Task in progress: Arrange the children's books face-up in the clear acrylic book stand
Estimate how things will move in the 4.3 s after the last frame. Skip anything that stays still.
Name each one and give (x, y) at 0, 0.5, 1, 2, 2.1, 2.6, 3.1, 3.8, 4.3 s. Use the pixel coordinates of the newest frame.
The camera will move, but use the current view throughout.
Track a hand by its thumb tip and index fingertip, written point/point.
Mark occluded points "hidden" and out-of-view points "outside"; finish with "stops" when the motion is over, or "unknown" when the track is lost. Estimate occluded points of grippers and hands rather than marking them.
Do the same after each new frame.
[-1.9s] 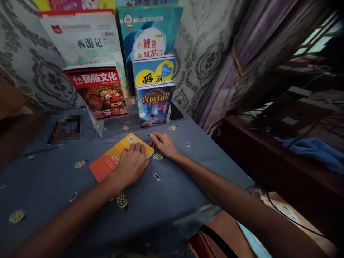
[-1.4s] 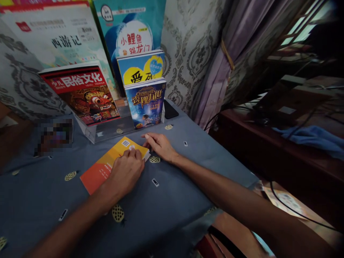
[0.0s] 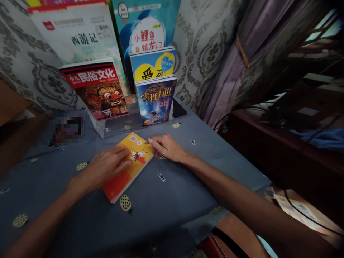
orange and yellow paperback book: (124, 163) (123, 157) (122, 156) (121, 156) (121, 156) (120, 157) (121, 158) stops
left hand: (130, 160)/(131, 154) (122, 186)/(118, 159) (138, 178)/(136, 162) (134, 175)/(137, 165) (134, 174)/(136, 165) (139, 179)/(137, 166) (116, 154)/(120, 146) (113, 151)/(114, 140) (117, 170)/(118, 150)
right hand: (147, 139)/(149, 151) (136, 138)/(132, 137) (137, 145)/(129, 143) (138, 162)/(133, 162) (138, 164)/(133, 162) (138, 176)/(131, 168) (135, 176)/(128, 162) (123, 143)/(122, 134) (125, 143)/(122, 134)

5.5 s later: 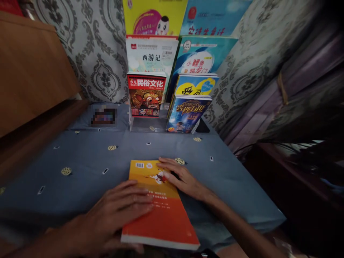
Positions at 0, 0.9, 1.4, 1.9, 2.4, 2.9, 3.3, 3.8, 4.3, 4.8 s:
orange and yellow paperback book: (157, 199) (149, 156) (135, 158) (125, 157) (128, 155) (128, 155) (129, 156) (133, 152) (136, 149) (140, 149)
left hand: (140, 254)/(158, 203) (120, 140)/(120, 134) (137, 142)/(137, 140) (147, 158)/(148, 150) (149, 155)/(149, 152) (149, 153)/(148, 152) (146, 151)/(142, 150) (129, 138)/(127, 139) (129, 137)/(130, 136) (147, 153)/(148, 149)
right hand: (163, 173)/(155, 165) (157, 152)/(158, 158) (138, 162)/(141, 171) (159, 141)/(153, 147) (161, 143)/(156, 141) (162, 143)/(157, 141) (157, 149)/(150, 148) (151, 149)/(147, 139) (153, 144)/(149, 134) (154, 146)/(149, 139)

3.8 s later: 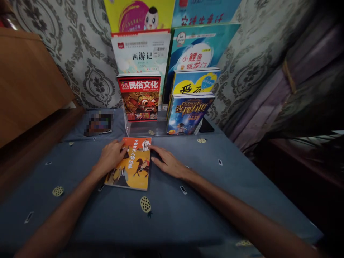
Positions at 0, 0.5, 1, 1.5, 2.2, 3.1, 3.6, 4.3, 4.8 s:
orange and yellow paperback book: (132, 163) (135, 159) (139, 159) (139, 158) (140, 158) (140, 161) stops
left hand: (126, 147)/(124, 148) (126, 145)/(128, 144) (147, 163)/(148, 158) (151, 182)/(157, 170) (152, 171)/(156, 167) (130, 147)/(131, 141) stops
right hand: (151, 158)/(146, 147) (152, 152)/(147, 140) (153, 154)/(149, 146) (157, 157)/(148, 155) (154, 158)/(147, 157) (145, 158)/(145, 142) (149, 188)/(146, 152) (150, 187)/(146, 154) (144, 152)/(143, 139)

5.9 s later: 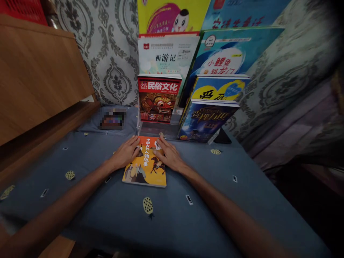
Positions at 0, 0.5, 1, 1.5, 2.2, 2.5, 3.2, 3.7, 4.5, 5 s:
left hand: (139, 148)/(141, 141) (137, 156)/(140, 145) (143, 150)/(145, 145) (156, 145)/(163, 141) (156, 146)/(165, 144) (156, 153)/(165, 153) (153, 180)/(166, 181) (141, 188)/(156, 185) (127, 185)/(140, 181) (132, 161)/(136, 152)
right hand: (153, 151)/(154, 141) (153, 151)/(154, 141) (158, 158)/(156, 148) (158, 158)/(157, 148) (166, 155)/(161, 142) (168, 154)/(163, 140) (163, 157)/(158, 146) (158, 164)/(154, 153) (147, 204)/(141, 176) (156, 176)/(153, 160)

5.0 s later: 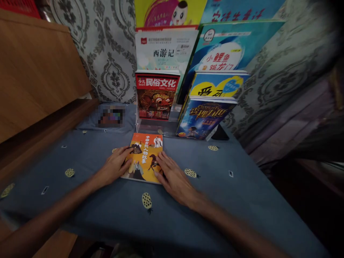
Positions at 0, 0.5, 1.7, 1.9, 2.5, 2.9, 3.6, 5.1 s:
left hand: (131, 158)/(135, 150) (133, 145)/(131, 139) (128, 156)/(134, 147) (121, 164)/(134, 158) (147, 189)/(154, 167) (150, 182)/(155, 164) (151, 174)/(154, 163) (140, 142)/(144, 140)
right hand: (154, 173)/(152, 157) (156, 168)/(154, 154) (166, 152)/(158, 151) (163, 162)/(155, 163) (167, 164)/(158, 155) (165, 164)/(157, 156) (166, 159)/(157, 155) (144, 150)/(138, 146)

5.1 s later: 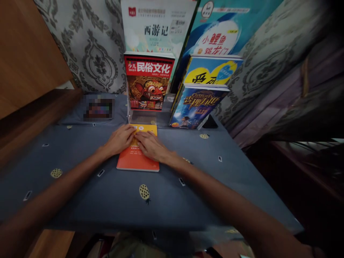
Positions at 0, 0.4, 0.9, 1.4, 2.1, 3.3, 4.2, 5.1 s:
left hand: (134, 135)/(137, 133) (133, 134)/(137, 131) (134, 135)/(137, 132) (134, 135)/(138, 134) (133, 135)/(137, 134) (149, 136)/(152, 133) (140, 172)/(148, 157) (137, 169)/(143, 157)
right hand: (138, 143)/(131, 139) (149, 136)/(148, 128) (154, 134)/(155, 125) (148, 135)/(149, 120) (146, 142)/(143, 134) (154, 174)/(144, 168) (151, 170)/(144, 167) (130, 139)/(127, 134)

